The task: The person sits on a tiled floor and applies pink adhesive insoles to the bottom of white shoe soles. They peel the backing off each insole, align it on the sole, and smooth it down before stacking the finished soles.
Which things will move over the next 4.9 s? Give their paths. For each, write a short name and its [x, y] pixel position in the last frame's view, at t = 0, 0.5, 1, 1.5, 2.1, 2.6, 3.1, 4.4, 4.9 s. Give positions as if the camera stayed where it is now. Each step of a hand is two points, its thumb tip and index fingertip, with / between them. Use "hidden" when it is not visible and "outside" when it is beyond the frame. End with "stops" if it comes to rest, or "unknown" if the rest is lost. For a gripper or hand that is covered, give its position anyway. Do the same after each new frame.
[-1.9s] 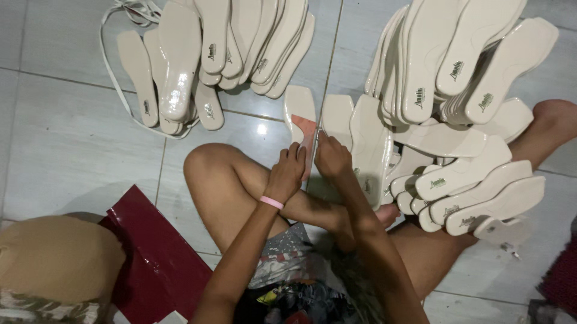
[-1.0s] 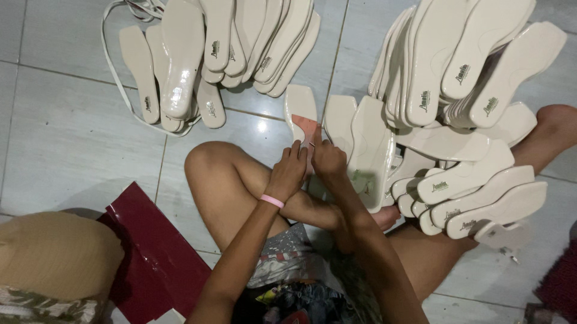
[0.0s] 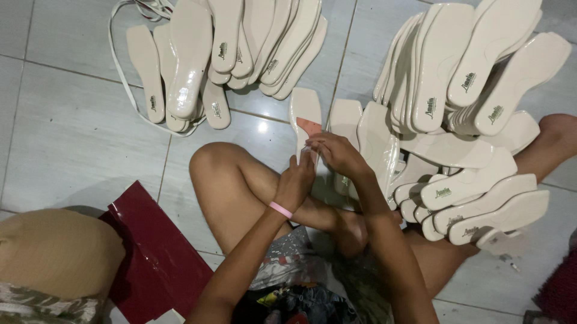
pink shoe-shaped template: [310, 146] [311, 144] [309, 142] [314, 146] [331, 181] [346, 210] [450, 203] [497, 194] [481, 185]
cream glossy insole: [305, 133] [305, 133] [305, 133] [333, 155] [347, 148] [360, 201] [493, 188] [463, 176] hidden
small bunch of cream insoles with green logos: [371, 151] [371, 151] [371, 151] [371, 151] [367, 171] [393, 229] [519, 223] [479, 206] [479, 206]
cream insole with dark logo: [499, 217] [499, 217] [499, 217] [499, 217] [499, 217] [499, 217] hidden outside [508, 211]
left hand: [304, 169]/[305, 157] [304, 171]/[304, 159] [306, 160]/[293, 137] [310, 167]/[303, 150] [355, 173]/[335, 161] [343, 219]/[339, 197] [433, 219]/[412, 191] [464, 210]/[451, 185] [461, 203]/[442, 183]
right hand: [318, 145]/[313, 143] [315, 141]/[313, 139] [323, 157]/[324, 150] [327, 180]/[338, 174] [357, 191]/[380, 174] [375, 258]/[385, 231] [492, 229]/[486, 218] outside [498, 217]/[493, 220]

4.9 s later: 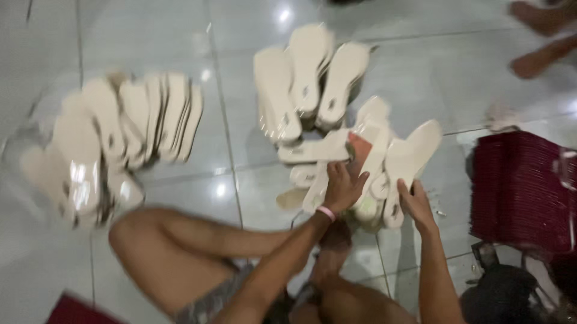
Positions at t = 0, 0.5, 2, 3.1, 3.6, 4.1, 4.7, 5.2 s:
pink shoe-shaped template: [357, 157] [200, 178] hidden [139, 235] stops
cream insole with dark logo: [406, 171] [399, 192] stops
stack of cream insoles: [79, 162] [79, 162] [117, 105] [205, 164] [227, 191] [234, 143] [215, 191] [213, 190]
small bunch of cream insoles: [115, 121] [115, 121] [115, 121] [115, 121] [115, 121] [115, 121] [131, 124] [135, 110]
left hand: [367, 179]/[346, 169] [227, 190]/[204, 187] [151, 133]/[97, 119] [172, 198]/[155, 186] [240, 193]/[222, 165] [168, 154]/[140, 148] [170, 138]/[123, 133] [168, 139]/[131, 124]
right hand: [401, 179]/[404, 184] [316, 181]/[314, 169] [235, 247]/[233, 241] [226, 180]/[221, 156] [213, 199]/[210, 173] [243, 157]/[250, 135] [208, 194]/[223, 176] [206, 192]/[223, 168]

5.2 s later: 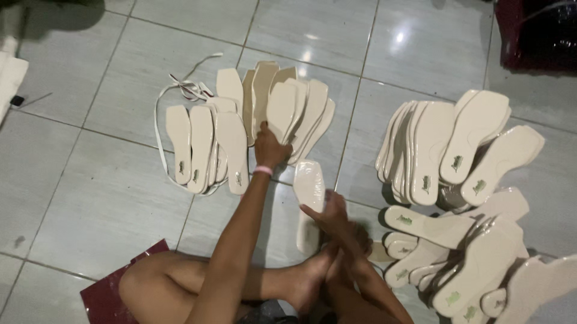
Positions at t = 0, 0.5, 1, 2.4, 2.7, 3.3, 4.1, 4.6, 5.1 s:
stack of cream insoles: [309, 205] [312, 202] [311, 198] [311, 207] [315, 205] [317, 200] [310, 184] [313, 192] [313, 191]
small bunch of cream insoles: [283, 112] [301, 199] hidden hidden hidden hidden hidden hidden hidden
cream insole with brown underside: hidden [326, 180] [331, 179] [360, 242] [356, 226] [324, 198] hidden hidden hidden
left hand: [288, 144]/[264, 120] [331, 244]/[298, 206] [321, 230]/[294, 202] [309, 217]/[298, 199] [303, 217]/[295, 204] [319, 212]/[300, 192] [263, 177]/[266, 165] [316, 197]/[311, 163] [252, 163]/[241, 148]
right hand: [303, 205]/[324, 188] [318, 206]/[324, 200] [333, 183]/[333, 183] [360, 243]/[353, 224] [348, 220]/[356, 195] [324, 207]/[338, 199] [317, 205]/[328, 174] [310, 204]/[324, 179] [317, 214]/[327, 180]

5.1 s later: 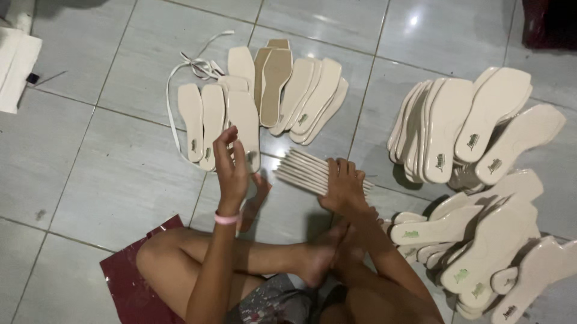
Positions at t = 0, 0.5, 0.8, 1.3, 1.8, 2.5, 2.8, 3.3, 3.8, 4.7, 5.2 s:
stack of cream insoles: [316, 175] [361, 176] [356, 172] [340, 163] [306, 157] [298, 167] [299, 165] [319, 164] [320, 165] [292, 164] [295, 164]
fanned bunch of cream insoles: [312, 99] [310, 106] [309, 105] [309, 103] [289, 151] hidden hidden hidden hidden hidden hidden
left hand: [252, 145]/[241, 130] [320, 136]/[286, 105] [318, 140]/[293, 107] [309, 136]/[287, 105] [306, 176]/[284, 155] [256, 158]/[267, 155] [251, 138]/[257, 135] [318, 196]/[320, 144] [323, 187]/[312, 137] [282, 185]/[278, 172] [300, 189]/[285, 169]
right hand: [319, 198]/[330, 163] [353, 184]/[360, 171] [353, 176]/[348, 174] [337, 166]/[339, 166] [309, 156]/[330, 148] [300, 199]/[322, 146] [296, 193]/[317, 144] [317, 194]/[330, 158] [304, 186]/[329, 149] [295, 169]/[302, 156] [301, 176]/[318, 153]

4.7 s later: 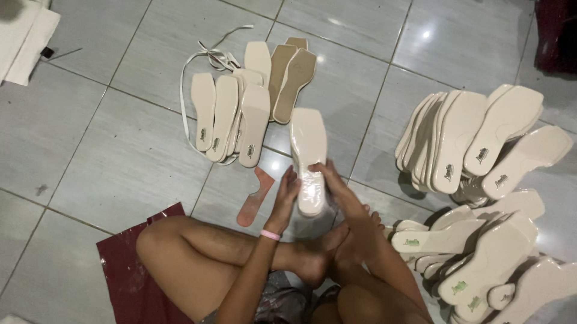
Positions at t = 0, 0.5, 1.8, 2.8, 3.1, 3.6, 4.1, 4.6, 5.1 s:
pink shoe-shaped template: [257, 196] [257, 196] [278, 188] [322, 174] [322, 174] [323, 174] [323, 174] [317, 169] [316, 169]
left hand: [296, 183]/[291, 169] [315, 188]/[301, 166] [271, 206]/[268, 199] [320, 223]/[322, 187] [320, 224]/[324, 185] [322, 223]/[324, 185] [323, 219]/[325, 188] [329, 216]/[336, 196] [335, 215]/[332, 196]
right hand: [311, 168]/[317, 155] [315, 175]/[334, 153] [380, 186]/[368, 183] [330, 215]/[332, 181] [329, 218]/[332, 183] [328, 219]/[332, 183] [331, 217]/[335, 185] [339, 177]/[330, 172] [333, 179]/[321, 171]

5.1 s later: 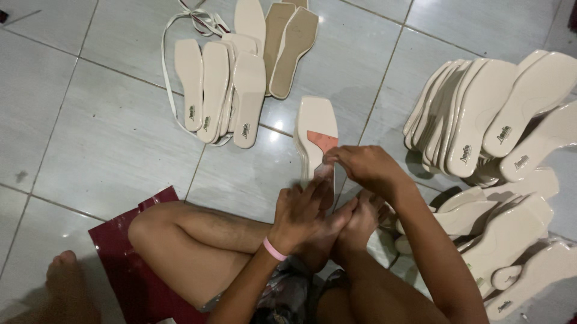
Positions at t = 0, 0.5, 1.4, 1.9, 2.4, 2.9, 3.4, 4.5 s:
left hand: [343, 208]/[341, 187] [327, 184]/[307, 164] [317, 209]/[317, 169] [322, 209]/[326, 173] [324, 207]/[330, 173] [324, 207]/[326, 174] [322, 204]/[321, 184] [337, 207]/[321, 166]
right hand: [341, 165]/[327, 157] [350, 162]/[350, 159] [335, 193]/[337, 171] [332, 197]/[334, 172] [332, 199]/[335, 173] [363, 154]/[355, 153] [332, 157]/[327, 155] [343, 175]/[339, 174]

